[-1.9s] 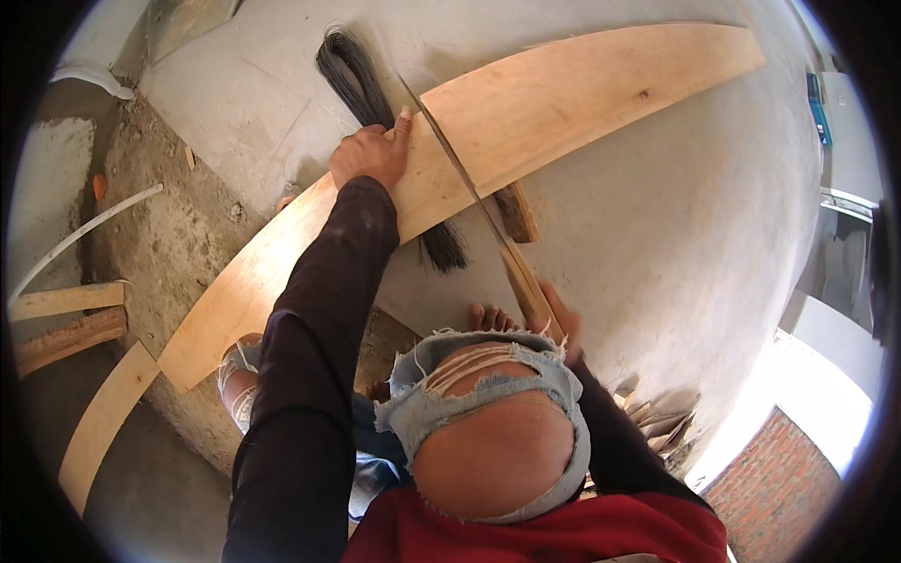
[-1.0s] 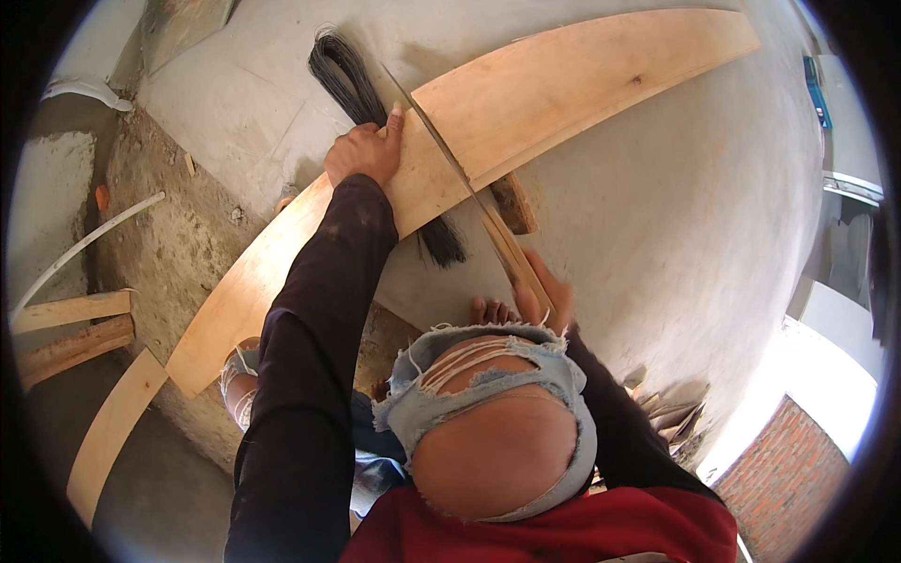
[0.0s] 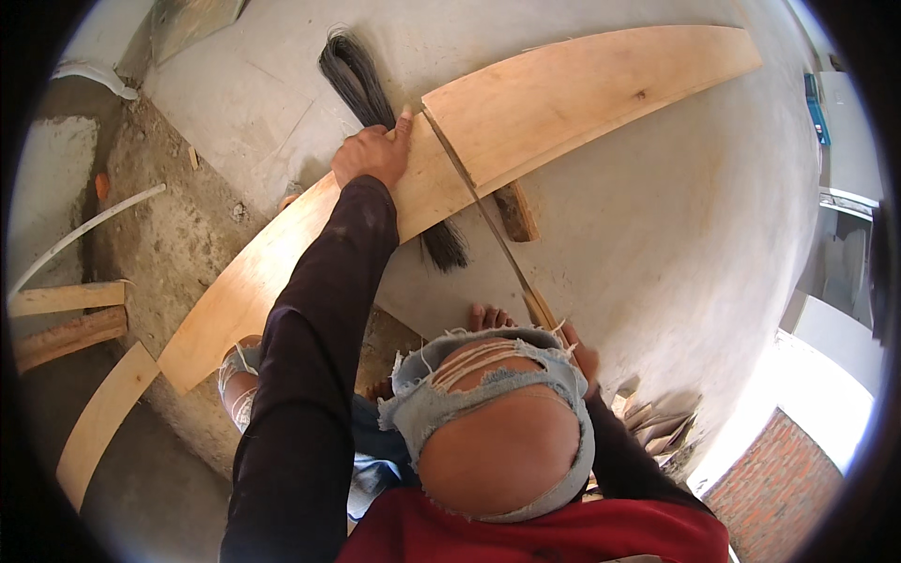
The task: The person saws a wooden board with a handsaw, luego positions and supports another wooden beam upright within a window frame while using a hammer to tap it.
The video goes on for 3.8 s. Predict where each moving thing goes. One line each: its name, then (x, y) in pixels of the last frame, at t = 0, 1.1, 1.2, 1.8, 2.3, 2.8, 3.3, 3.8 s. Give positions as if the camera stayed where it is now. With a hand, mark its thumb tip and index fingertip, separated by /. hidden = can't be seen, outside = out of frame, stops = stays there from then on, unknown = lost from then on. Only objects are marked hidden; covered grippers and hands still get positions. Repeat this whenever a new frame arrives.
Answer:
handsaw with wooden handle: (504, 249) (500, 237) (476, 189) (506, 250) (520, 276) (530, 292) (521, 279) (510, 250)
right hand: (555, 342)/(552, 313) (535, 315)/(531, 288) (526, 294)/(523, 266) (553, 341)/(549, 306) (564, 365)/(561, 330) (574, 374)/(571, 343) (572, 360)/(566, 331) (553, 337)/(551, 305)

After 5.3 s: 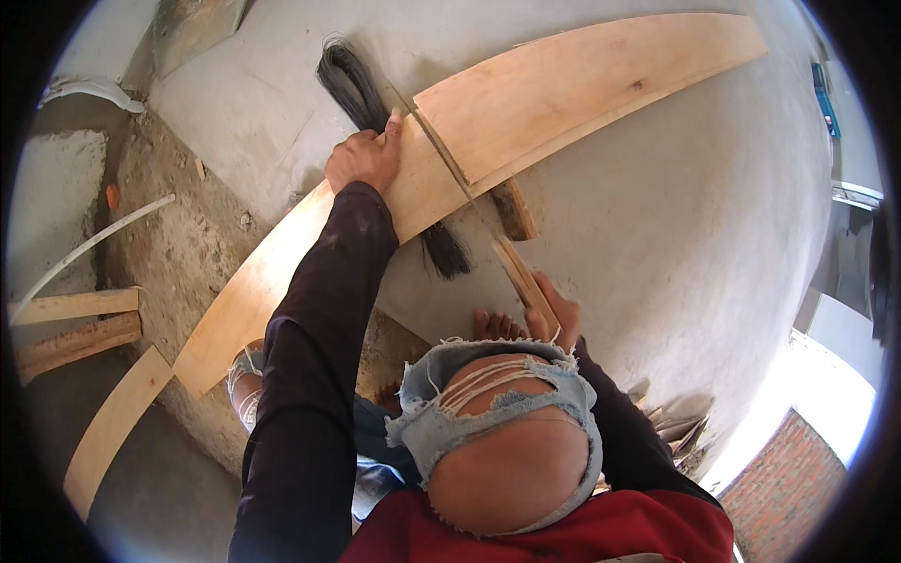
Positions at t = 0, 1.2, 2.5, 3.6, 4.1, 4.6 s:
plywood offcut: hidden hidden (35, 271) (84, 436) (97, 441) (97, 441)

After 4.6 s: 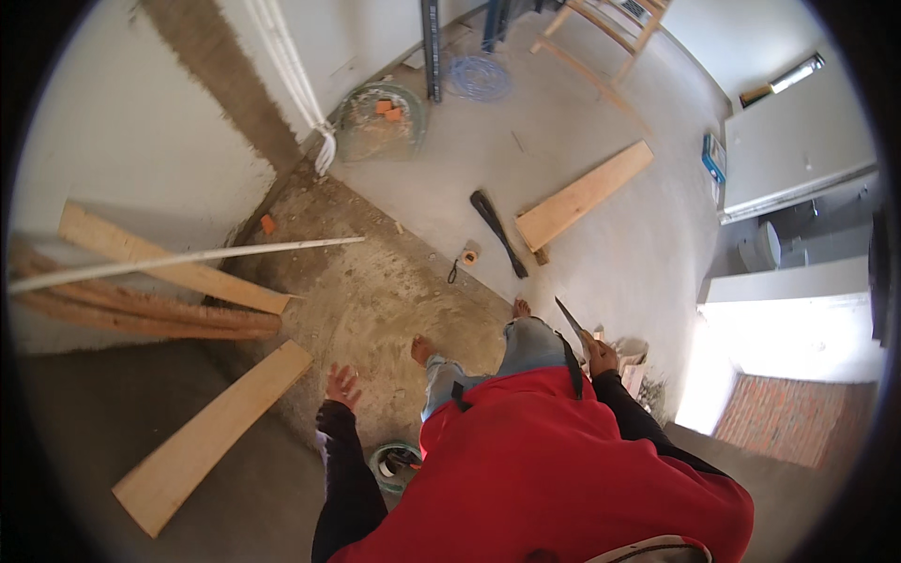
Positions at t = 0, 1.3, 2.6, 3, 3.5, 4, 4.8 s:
handsaw with wooden handle: (579, 331) (583, 252) (583, 262) stops
plywood board with dark knot: (586, 194) (579, 189) outside hidden outside outside (293, 525)
long plywood board: hidden (537, 253) (547, 537) outside outside outside hidden
left hand: (341, 371)/(345, 367) (521, 236)/(518, 244) outside unknown
right hand: (593, 344)/(594, 342) (565, 290)/(572, 274) (530, 436)/(514, 441) outside outside (507, 440)/(505, 433) (632, 426)/(623, 422)

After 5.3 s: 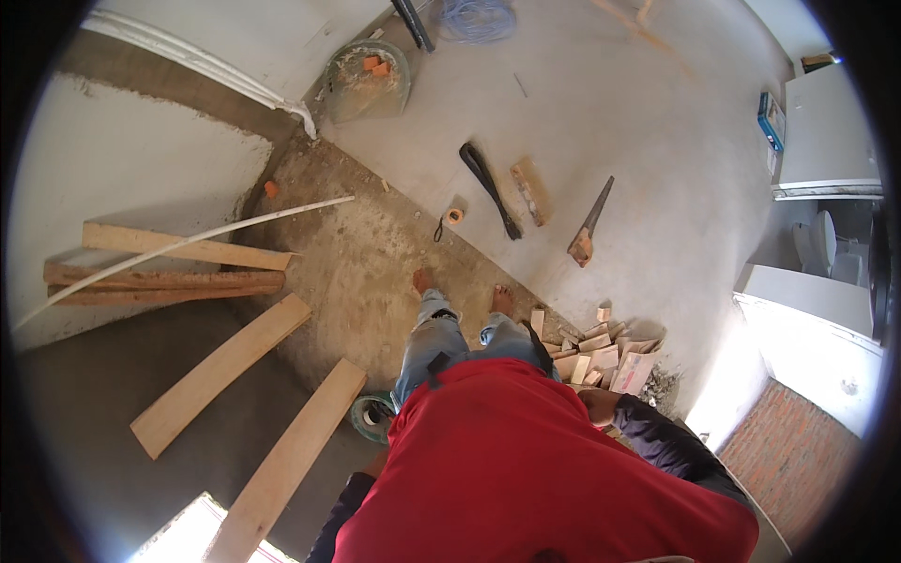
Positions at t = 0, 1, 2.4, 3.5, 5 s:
handsaw with wooden handle: (590, 225) (590, 225) (590, 225) (601, 225) (462, 285)
left hand: (413, 458)/(417, 457) (359, 305)/(368, 309) (494, 266)/(500, 271) (467, 233)/(447, 217) (545, 432)/(552, 437)
right hand: (568, 423)/(566, 422) (493, 398)/(497, 392) (668, 261)/(652, 265) (583, 256)/(591, 259) (503, 257)/(503, 255)

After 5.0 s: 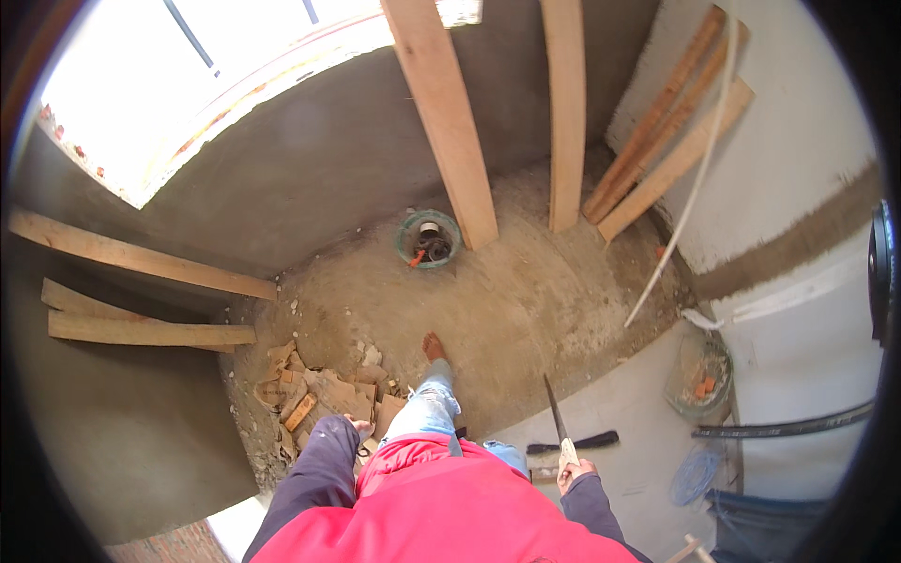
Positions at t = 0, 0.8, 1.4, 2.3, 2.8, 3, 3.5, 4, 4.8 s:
handsaw with wooden handle: (559, 422) (470, 247) (432, 204) stops
plywood board with dark knot: (446, 113) (446, 113) (446, 113) (446, 113) (446, 113) (472, 94) (464, 89) (466, 70) (550, 63)
left hand: (369, 426)/(351, 422) (393, 275)/(378, 263) (430, 247)/(424, 231) (360, 292)/(364, 299) (327, 264)/(327, 269) (327, 303)/(329, 312) (322, 300)/(325, 305) (319, 210)/(319, 211) (394, 96)/(385, 105)
right hand: (567, 465)/(568, 465) (506, 303)/(511, 307) (460, 257)/(466, 253) (493, 263)/(498, 265) (459, 122)/(478, 116) (455, 103)/(473, 98) (470, 55)/(484, 62) (481, 59)/(477, 65) (569, 60)/(567, 69)

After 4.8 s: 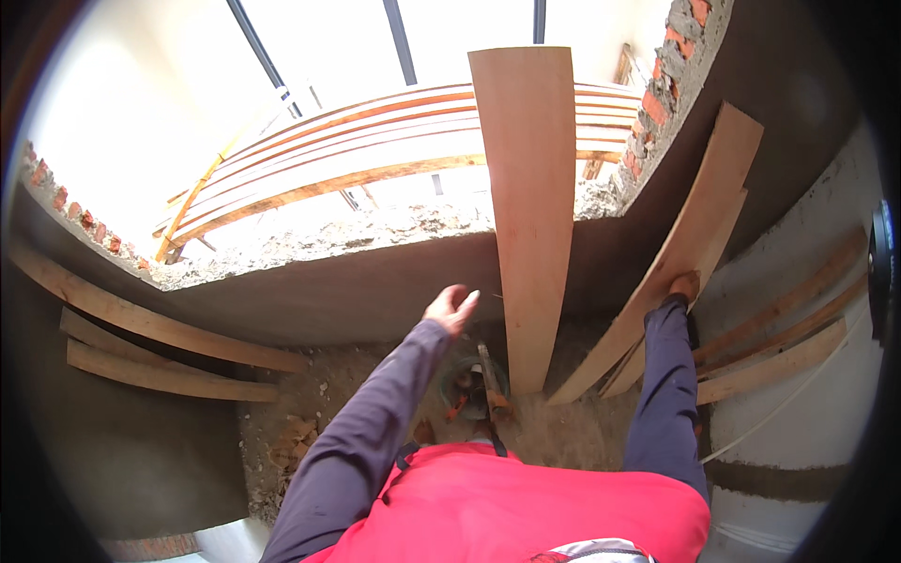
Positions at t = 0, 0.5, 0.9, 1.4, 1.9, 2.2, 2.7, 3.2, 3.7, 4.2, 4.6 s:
plywood board with dark knot: (679, 267) (660, 302) stops
long plywood board: (532, 218) (547, 208) (551, 137) (472, 181) (337, 256) (304, 247) (349, 227) (362, 235) (361, 238) (409, 216) (409, 216)
left hand: (474, 297)/(460, 291) (512, 265)/(509, 274) (446, 160)/(464, 187) (263, 87)/(241, 61) (234, 336)/(219, 305) (198, 307)/(202, 277) (208, 296)/(215, 268) (223, 295)/(228, 267) (227, 294)/(225, 264) (301, 367)/(302, 340) (395, 459)/(399, 448)
right hand: (700, 270)/(692, 271) (648, 328)/(652, 320) (568, 338)/(593, 293) (399, 342)/(417, 301) (304, 313)/(335, 270) (276, 268)/(284, 254) (299, 252)/(299, 252) (318, 253)/(318, 258) (323, 262)/(326, 279) (482, 444)/(492, 444) (539, 499)/(537, 498)

